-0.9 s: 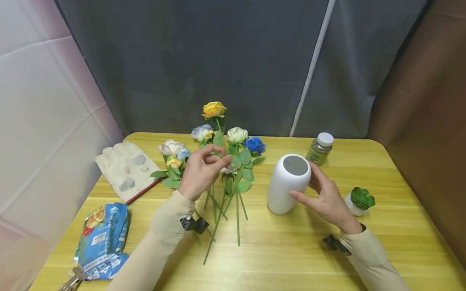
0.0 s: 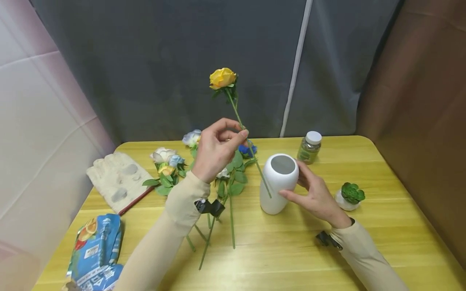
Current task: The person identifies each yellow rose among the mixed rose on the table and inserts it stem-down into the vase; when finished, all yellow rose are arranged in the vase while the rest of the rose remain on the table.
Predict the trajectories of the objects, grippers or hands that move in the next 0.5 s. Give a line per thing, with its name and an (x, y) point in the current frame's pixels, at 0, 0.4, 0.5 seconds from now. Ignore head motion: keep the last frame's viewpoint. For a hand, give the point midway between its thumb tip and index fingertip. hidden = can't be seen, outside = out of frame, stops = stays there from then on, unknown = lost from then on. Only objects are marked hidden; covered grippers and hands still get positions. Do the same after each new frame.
yellow rose: (223, 78) (225, 66) (225, 65)
left hand: (236, 132) (241, 121) (241, 120)

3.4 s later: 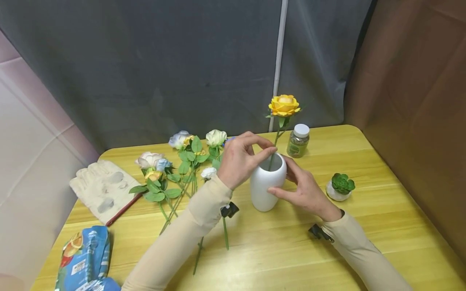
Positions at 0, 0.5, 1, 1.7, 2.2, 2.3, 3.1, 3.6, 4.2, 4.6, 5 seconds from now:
yellow rose: (284, 106) (281, 127) (285, 136) (292, 150) stops
yellow rose: (204, 151) (204, 151) (204, 151) (204, 151) (204, 151) (204, 151) (188, 137) (185, 124) (186, 115) (185, 110) (182, 110)
left hand: (264, 148) (262, 151) (259, 153) (167, 173) (170, 189) (173, 189) (167, 187) (169, 179) (171, 179) (172, 180) (176, 180)

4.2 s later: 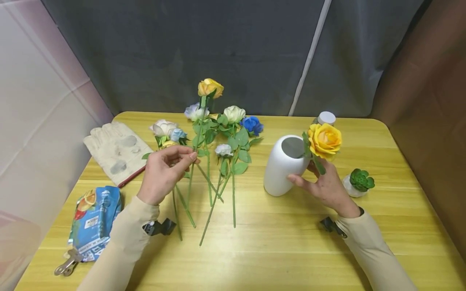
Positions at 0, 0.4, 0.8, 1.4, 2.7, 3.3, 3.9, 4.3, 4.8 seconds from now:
yellow rose: (210, 88) (211, 83) (207, 82) (209, 74) (233, 33) (255, 12) outside outside (283, 13)
left hand: (187, 154) (189, 156) (193, 155) (206, 150) (240, 126) (258, 113) (271, 96) (272, 98) (278, 110)

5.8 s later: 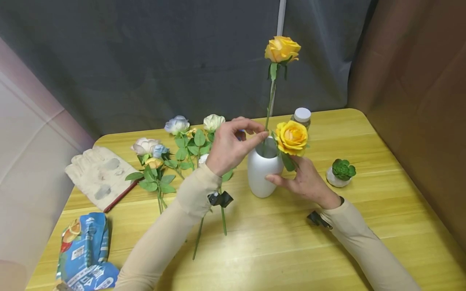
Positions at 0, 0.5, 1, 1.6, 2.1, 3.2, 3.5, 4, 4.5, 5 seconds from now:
yellow rose: (282, 49) (285, 85) (276, 113) stops
yellow rose: (154, 162) (154, 162) (154, 162) (154, 162) (154, 162) (154, 162) (151, 161) (149, 156) (156, 131) (175, 87)
left hand: (256, 134) (257, 138) (256, 140) (219, 151) (176, 171) (146, 199) (146, 197) (147, 194) (160, 177) (186, 143)

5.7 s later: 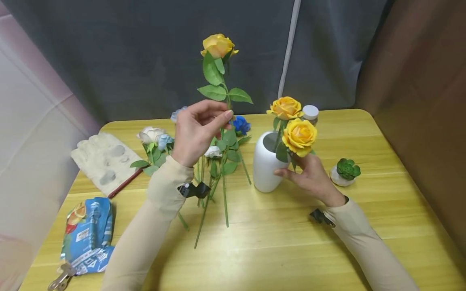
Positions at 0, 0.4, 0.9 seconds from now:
yellow rose: (218, 46) (223, 27) (201, 12)
left hand: (222, 112) (228, 97) (223, 77)

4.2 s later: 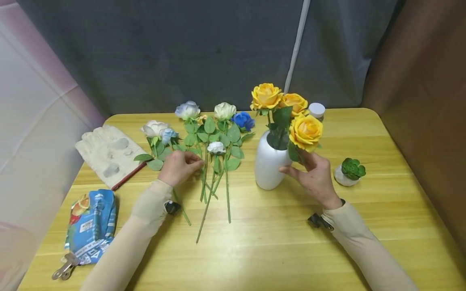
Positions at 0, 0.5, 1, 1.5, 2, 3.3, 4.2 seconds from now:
yellow rose: (202, 120) (202, 120) (194, 106) (189, 82) (170, 48) (183, 37) (238, 55)
left hand: (193, 163) (197, 160) (192, 153) (204, 142) (207, 121) (227, 103) (256, 126)

